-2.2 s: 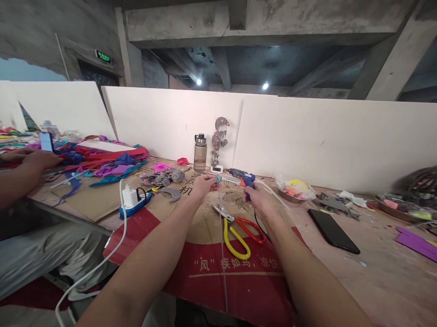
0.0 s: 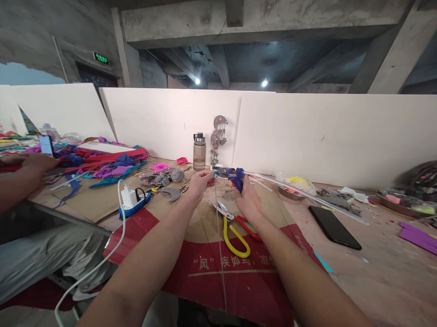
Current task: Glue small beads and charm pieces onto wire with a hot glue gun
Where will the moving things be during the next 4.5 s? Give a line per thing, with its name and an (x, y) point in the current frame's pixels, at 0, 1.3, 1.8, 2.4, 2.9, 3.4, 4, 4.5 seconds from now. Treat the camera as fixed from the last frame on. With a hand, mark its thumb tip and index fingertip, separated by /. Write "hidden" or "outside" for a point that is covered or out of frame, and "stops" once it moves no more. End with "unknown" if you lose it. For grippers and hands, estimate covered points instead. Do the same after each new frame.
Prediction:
blue hot glue gun: (233, 174) (247, 193) (260, 196) stops
thin wire with teal piece on its tip: (219, 234) (224, 237) (224, 240) (235, 244) (237, 244) (237, 243) (233, 243) (225, 243)
left hand: (217, 172)/(213, 176) (221, 177)/(220, 178) (227, 183)/(227, 183) (233, 182)/(230, 183) (231, 185)/(229, 186) (233, 186)/(233, 189) (230, 184)/(228, 186) (231, 188)/(231, 190)
right hand: (235, 187)/(238, 176) (250, 193)/(253, 192) (227, 188)/(232, 188) (235, 184)/(236, 188) (234, 184)/(237, 184) (236, 186)/(235, 188) (232, 186)/(230, 186) (233, 186)/(234, 190)

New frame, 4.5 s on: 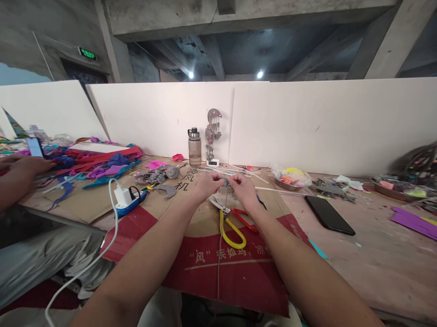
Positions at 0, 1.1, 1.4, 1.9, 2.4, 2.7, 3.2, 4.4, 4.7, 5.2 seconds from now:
blue hot glue gun: (254, 188) (254, 188) (254, 188) (254, 188) (254, 188) (254, 188) (254, 188) (254, 188) (243, 187) (247, 165)
thin wire with teal piece on its tip: (221, 236) (221, 237) (220, 236) (228, 236) (230, 237) (231, 238) (231, 239) (217, 230) stops
left hand: (226, 182)/(226, 184) (222, 181)/(222, 183) (221, 179)/(220, 181) (222, 179)/(222, 180) (226, 181)/(224, 184) (230, 182)/(228, 184) (226, 186)/(226, 187) (210, 169)/(208, 171) stops
right hand: (228, 179)/(229, 184) (244, 170)/(240, 181) (224, 178)/(230, 180) (225, 180)/(228, 180) (228, 181)/(228, 185) (231, 183)/(230, 186) (229, 185)/(228, 187) (237, 181)/(236, 184) (246, 195)/(249, 196) (245, 182)/(245, 177)

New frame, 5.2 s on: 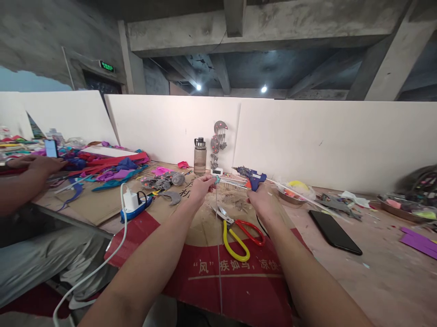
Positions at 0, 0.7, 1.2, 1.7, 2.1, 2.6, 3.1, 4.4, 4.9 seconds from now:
blue hot glue gun: (253, 177) (234, 177) (231, 180) (231, 180) (232, 179) (231, 179) (232, 180) (236, 199) (236, 199)
thin wire with teal piece on its tip: (218, 240) (216, 238) (216, 239) (216, 239) (216, 239) (216, 239) (216, 239) (230, 245) (235, 247)
left hand: (219, 178)/(216, 182) (215, 176)/(212, 179) (215, 176)/(212, 179) (216, 176)/(212, 179) (215, 176)/(211, 179) (216, 176)/(212, 180) (215, 176)/(211, 179) (229, 187)/(227, 186) (231, 186)/(231, 188)
right hand: (249, 193)/(249, 188) (232, 188)/(232, 182) (231, 191)/(230, 181) (232, 192)/(231, 182) (233, 192)/(232, 181) (231, 192)/(230, 184) (232, 192)/(232, 182) (231, 188)/(234, 189) (235, 187)/(236, 190)

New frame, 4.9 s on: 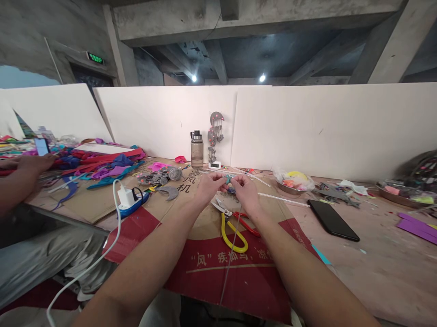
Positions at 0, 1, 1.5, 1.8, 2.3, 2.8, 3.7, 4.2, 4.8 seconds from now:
left hand: (228, 179)/(228, 181) (232, 181)/(231, 184) (221, 178)/(220, 183) (219, 175)/(214, 185) (226, 180)/(226, 181) (215, 179)/(212, 182) (226, 187)/(228, 185) (224, 184)/(225, 183) (222, 180)/(223, 181)
right hand: (232, 180)/(233, 183) (234, 181)/(233, 183) (239, 178)/(244, 182) (239, 179)/(245, 183) (238, 180)/(243, 184) (235, 181)/(241, 187) (230, 186)/(229, 188) stops

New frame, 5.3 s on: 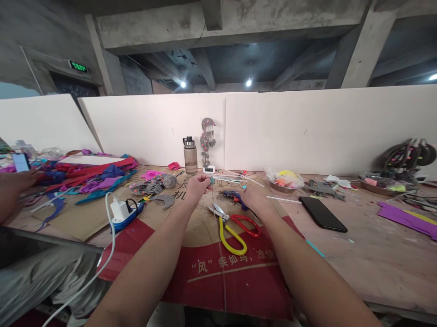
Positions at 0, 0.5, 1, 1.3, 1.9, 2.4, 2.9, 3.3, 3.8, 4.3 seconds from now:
blue hot glue gun: (234, 195) (237, 180) (230, 172) (226, 175) (223, 177) (222, 177) (222, 177) (222, 177) (222, 177) (226, 175)
left hand: (211, 180)/(211, 181) (209, 176)/(209, 178) (204, 174)/(203, 176) stops
right hand: (238, 190)/(242, 196) (235, 187)/(238, 189) (228, 182)/(232, 179) (224, 185)/(225, 181) (221, 187)/(224, 181) (222, 187)/(224, 180) (222, 187)/(223, 181) (222, 188)/(223, 183) (222, 188)/(223, 182) (225, 184)/(226, 181)

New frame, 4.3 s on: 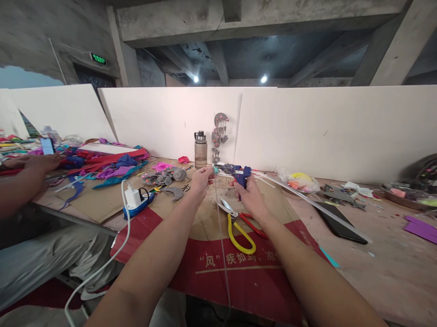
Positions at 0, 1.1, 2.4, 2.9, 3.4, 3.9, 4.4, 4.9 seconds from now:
blue hot glue gun: (238, 173) hidden (241, 192) (241, 192) (241, 192) (241, 192) hidden hidden
thin wire with teal piece on its tip: (221, 233) (237, 240) (243, 244) (245, 238) (245, 236) (245, 237) (244, 241) (243, 243)
left hand: (215, 170)/(214, 171) (231, 179)/(231, 179) (228, 181)/(229, 181) unknown
right hand: (237, 181)/(238, 178) (237, 180)/(239, 183) (247, 179)/(252, 183) (245, 180)/(250, 184) (243, 182)/(245, 186) (241, 184)/(244, 188) (238, 188)/(237, 190) (238, 190)/(234, 188)

